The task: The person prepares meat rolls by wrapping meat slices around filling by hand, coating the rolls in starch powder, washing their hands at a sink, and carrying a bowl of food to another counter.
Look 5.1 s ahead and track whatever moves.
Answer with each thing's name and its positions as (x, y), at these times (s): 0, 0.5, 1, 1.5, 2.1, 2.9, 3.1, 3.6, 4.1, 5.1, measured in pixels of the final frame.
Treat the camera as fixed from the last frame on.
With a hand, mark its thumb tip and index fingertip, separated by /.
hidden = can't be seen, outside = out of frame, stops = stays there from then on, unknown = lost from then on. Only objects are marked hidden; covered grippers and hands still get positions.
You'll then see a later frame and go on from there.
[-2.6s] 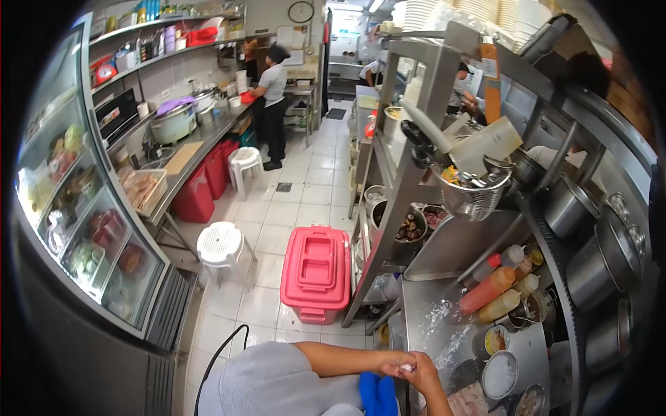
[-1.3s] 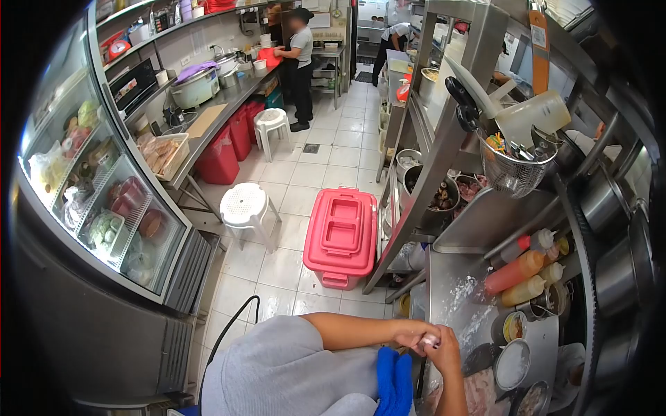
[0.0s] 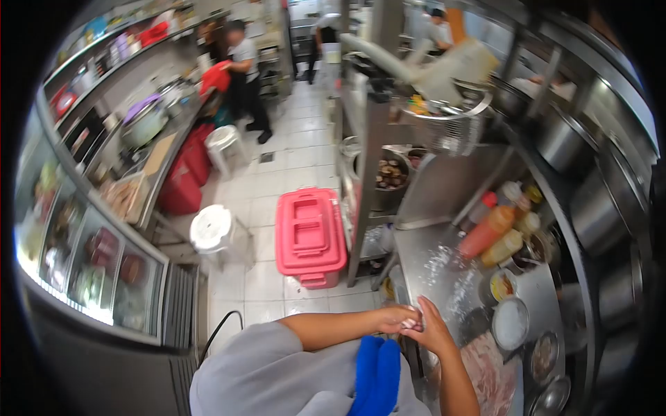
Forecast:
small meat roll: (411, 322) (412, 322) (408, 327) (431, 326) (510, 326) (507, 323) (504, 321) (507, 318) (506, 325) (506, 328)
left hand: (421, 317)/(422, 318) (420, 314)/(426, 316) (416, 320)/(419, 320) (443, 318)/(442, 322) (505, 325)/(513, 319) (401, 295)/(402, 288) (404, 301)/(406, 295) (403, 315)/(407, 308) (405, 323)/(409, 316) (400, 331)/(404, 323)
right hand: (405, 332)/(421, 299) (408, 324)/(413, 305) (408, 329)/(412, 309) (424, 338)/(446, 305) (508, 361)/(516, 352) (516, 321)/(517, 314) (500, 328)/(507, 315) (504, 316)/(514, 310) (499, 328)/(510, 322) (499, 331)/(511, 319)

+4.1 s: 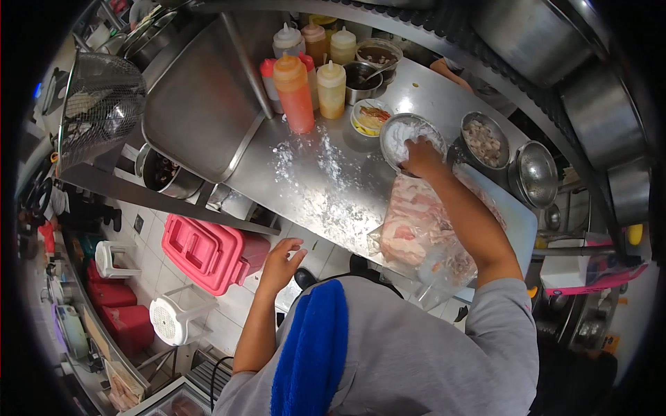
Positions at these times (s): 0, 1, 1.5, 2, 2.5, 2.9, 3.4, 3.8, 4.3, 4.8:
small meat roll: (410, 152) (413, 152) (409, 149) (417, 145) (420, 147) (412, 148) (410, 147) (406, 140) (419, 137) (548, 180)
steel bowl of coated rolls: hidden hidden hidden hidden hidden outside outside hidden hidden (492, 245)
left hand: (304, 253)/(301, 242) (310, 262)/(306, 251) (311, 265)/(307, 255) (309, 265)/(305, 254) (308, 266)/(304, 256) (283, 225)/(280, 211) unknown
right hand: (405, 161)/(411, 145) (408, 162)/(411, 141) (408, 159)/(404, 142) (415, 153)/(413, 134) (420, 160)/(421, 139) (411, 160)/(411, 145) (406, 155)/(407, 145) (409, 156)/(404, 146) (421, 127)/(420, 121) (555, 189)/(554, 174)

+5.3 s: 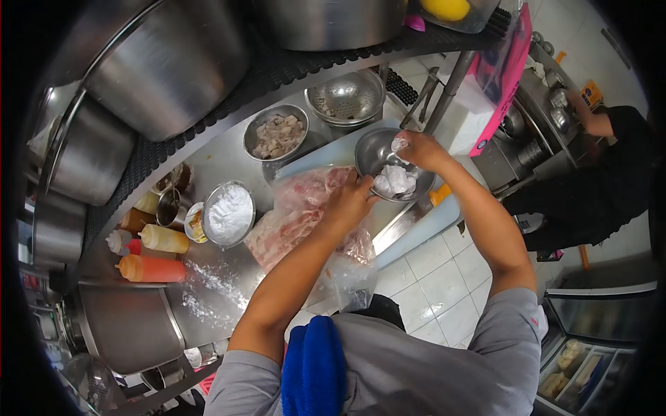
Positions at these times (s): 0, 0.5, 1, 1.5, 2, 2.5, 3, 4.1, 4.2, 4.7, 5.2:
small meat roll: (400, 145) (392, 156) (392, 156) (392, 156) hidden hidden hidden hidden hidden hidden hidden
steel bowl of coated rolls: (393, 166) (394, 162) (403, 155) (392, 164) stops
long raw meat strip: hidden hidden hidden hidden (294, 213) (268, 216) (215, 272) (220, 300) stops
left hand: (375, 199)/(370, 184) (313, 231)/(306, 215) (231, 351)/(228, 343) (238, 363)/(232, 356) (256, 288)/(255, 281) (264, 237)/(262, 215) (190, 272)/(198, 274) (193, 288)/(188, 279) (197, 297)/(191, 288) (200, 304)/(197, 299) (239, 327)/(232, 320)
right hand: (399, 155)/(399, 137) (397, 127)/(399, 129) (407, 134)/(410, 130) (304, 224)/(296, 210) (294, 228)/(287, 208) (272, 230)/(264, 218) (231, 269)/(227, 265) (255, 322)/(250, 302) (253, 320)/(249, 302) (229, 226)/(224, 221) (216, 255)/(217, 251)

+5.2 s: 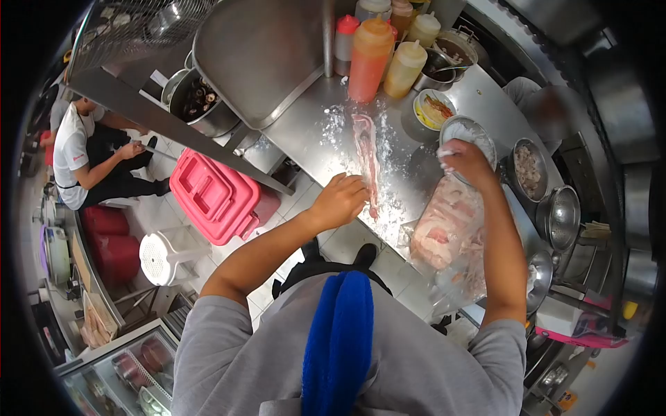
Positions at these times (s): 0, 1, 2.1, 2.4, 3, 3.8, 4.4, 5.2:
knife with orange handle: (508, 317) (508, 317) (508, 317) (508, 317) (508, 317) (508, 317) (508, 317) (490, 303)
short raw meat piece: hidden hidden hidden hidden hidden (491, 249) (506, 243) (481, 243)
left hand: (360, 205)/(367, 194) (345, 134)/(349, 129) (366, 119)/(371, 113) (370, 124)/(374, 119) (309, 170)/(310, 166) (411, 231)/(415, 227) (490, 256)/(486, 253) (476, 247)/(469, 239)
right hand: (443, 159)/(441, 156) (368, 149)/(368, 137) (376, 185)/(384, 178) (371, 188)/(373, 179) (534, 226)/(536, 217) (514, 243)/(510, 236) (537, 229)/(532, 222) (509, 332)/(517, 321)

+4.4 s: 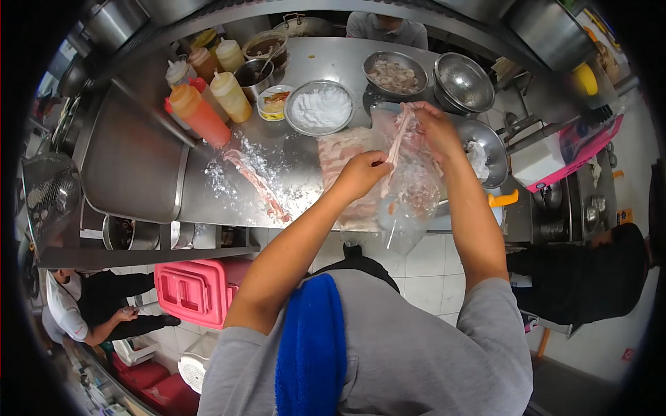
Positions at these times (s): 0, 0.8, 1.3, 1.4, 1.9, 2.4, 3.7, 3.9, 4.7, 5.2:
knife with orange handle: (496, 201) (473, 201) (489, 226) (500, 239) (418, 227) (393, 213) (444, 175) stops
short raw meat piece: (396, 146) (380, 165) (373, 165) (371, 163) (367, 162) (365, 167) (297, 162) (273, 174) (263, 192) (265, 195)
left hand: (392, 168)/(390, 169) (376, 172)/(368, 171) (367, 175)/(362, 162) (365, 173)/(361, 160) (360, 171)/(359, 164) (364, 177)/(363, 170) (290, 157)/(295, 157) (259, 163)/(262, 161) (250, 176)/(246, 176) (233, 193)/(222, 180)
right hand: (412, 109)/(403, 107) (499, 213)/(498, 198) (513, 247)/(515, 229) (524, 270)/(527, 254) (429, 267)/(438, 262) (403, 247)/(414, 244) (330, 174)/(326, 157) (283, 185)/(281, 175) (272, 211)/(277, 194) (369, 84)/(369, 85)

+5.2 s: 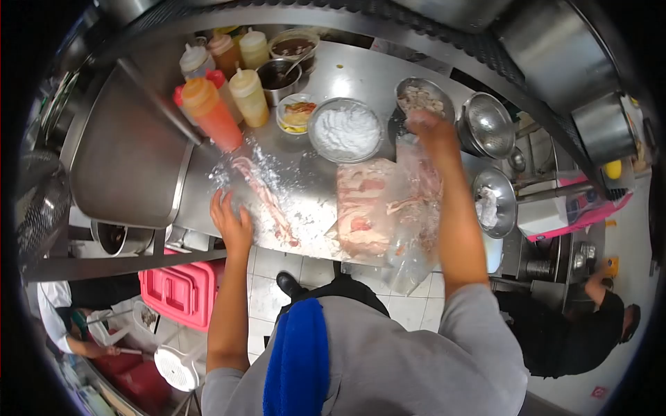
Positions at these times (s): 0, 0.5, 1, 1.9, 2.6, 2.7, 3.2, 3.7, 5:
long raw meat strip: (265, 199) (265, 199) (265, 199) (265, 199) (265, 199) (265, 199) (259, 199) (261, 197) (250, 179)
small piece of filling: hidden hidden (434, 97) (348, 129) (269, 188) (261, 201) (284, 241) (285, 237) hidden
left hand: (241, 209)/(230, 194) (250, 208)/(235, 194) (253, 209)/(238, 194) (253, 209)/(240, 198) (249, 213)/(237, 199) (258, 214)/(248, 199) (264, 212)/(261, 204) (266, 211)/(264, 204) (264, 208)/(259, 191)
right hand: (411, 123)/(409, 122) (442, 102)/(443, 99) (434, 94)/(437, 91) (347, 139)/(345, 129) (278, 185)/(268, 172) (273, 199)/(264, 191) (295, 247)/(284, 239) (297, 243)/(291, 237) (275, 201)/(263, 187)

